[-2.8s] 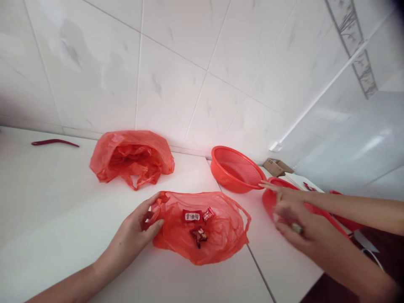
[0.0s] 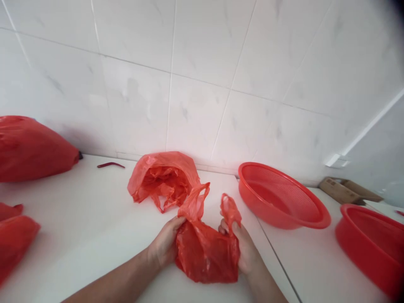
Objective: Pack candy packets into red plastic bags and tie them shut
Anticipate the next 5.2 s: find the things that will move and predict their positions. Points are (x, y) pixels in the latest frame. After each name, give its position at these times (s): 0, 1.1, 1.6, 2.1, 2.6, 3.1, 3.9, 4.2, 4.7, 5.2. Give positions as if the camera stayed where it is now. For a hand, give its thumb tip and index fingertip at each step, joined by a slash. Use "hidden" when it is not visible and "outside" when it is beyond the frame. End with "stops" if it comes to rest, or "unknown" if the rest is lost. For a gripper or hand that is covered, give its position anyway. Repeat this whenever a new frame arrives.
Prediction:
red plastic bag: (207, 248) (205, 263) (204, 269) (197, 284) (196, 286) (200, 281) (229, 266) (226, 279) (178, 284) (29, 265)
left hand: (193, 217)/(198, 218) (196, 224)/(200, 227) (197, 225)/(199, 233) (211, 245)/(213, 241) (198, 223)/(208, 233) (200, 226)/(210, 226) outside outside/(240, 277) (182, 270)/(187, 265) unknown
right hand: (233, 219)/(228, 230) (224, 229)/(233, 204) (245, 223)/(220, 226) (207, 233)/(203, 247) (206, 235)/(196, 227) (207, 240)/(205, 229) (239, 223)/(235, 218) (229, 223)/(226, 217) (217, 229)/(214, 227) (215, 231)/(213, 230)

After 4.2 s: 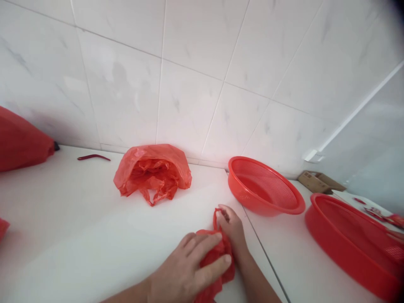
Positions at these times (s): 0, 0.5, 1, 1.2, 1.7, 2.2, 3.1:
red plastic bag: (215, 263) (168, 270) outside outside outside stops
red plastic bag: hidden hidden hidden hidden hidden (180, 196) (193, 208)
left hand: (217, 296)/(227, 260) (172, 258)/(178, 253) unknown
right hand: (218, 214)/(216, 208) (207, 219)/(204, 218) (204, 221)/(203, 220) (205, 221)/(202, 221) (167, 208)/(168, 188) (195, 190)/(189, 193) (234, 213)/(240, 205)

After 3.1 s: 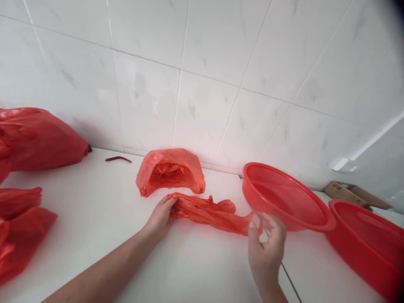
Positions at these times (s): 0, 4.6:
red plastic bag: (208, 214) (206, 256)
left hand: (181, 197)/(181, 200) (187, 223)/(185, 224)
right hand: (251, 224)/(257, 216) (221, 238)/(234, 254)

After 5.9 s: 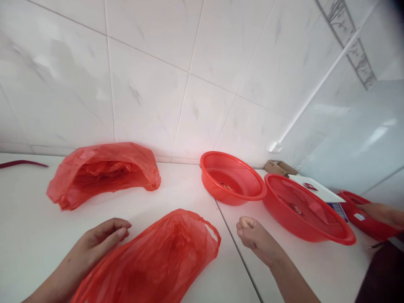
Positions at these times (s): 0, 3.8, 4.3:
red plastic bag: (158, 261) (158, 261) (132, 282)
handful of candy packets: (226, 187) hidden (162, 264)

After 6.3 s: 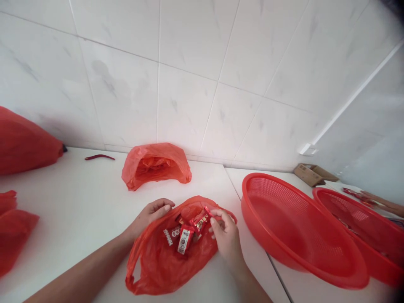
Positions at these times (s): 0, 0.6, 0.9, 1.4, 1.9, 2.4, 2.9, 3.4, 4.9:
red plastic bag: (175, 247) (172, 245) (172, 245) (171, 246) (173, 247) (174, 249) (176, 249) (184, 222) (195, 218)
handful of candy packets: (187, 232) (179, 235) (179, 235) (180, 236) (181, 237) (179, 237) (179, 237) hidden hidden
left hand: (172, 205)/(174, 207) (174, 210)/(176, 207) (175, 207)/(176, 206) (177, 208)/(177, 206) (176, 207)/(176, 207) (172, 202)/(173, 202) (129, 267)/(129, 223) (129, 155)/(125, 128) (124, 216)/(124, 181)
right hand: (213, 218)/(210, 213) (198, 233)/(196, 209) (206, 226)/(200, 209) (200, 234)/(195, 215) (201, 234)/(196, 224) (208, 229)/(202, 216) (223, 224)/(229, 210) (264, 191)/(260, 196) (238, 229)/(249, 192)

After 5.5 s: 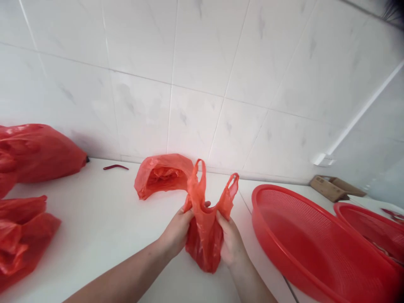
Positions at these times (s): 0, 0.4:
left hand: (202, 207)/(206, 204) (186, 208)/(193, 208)

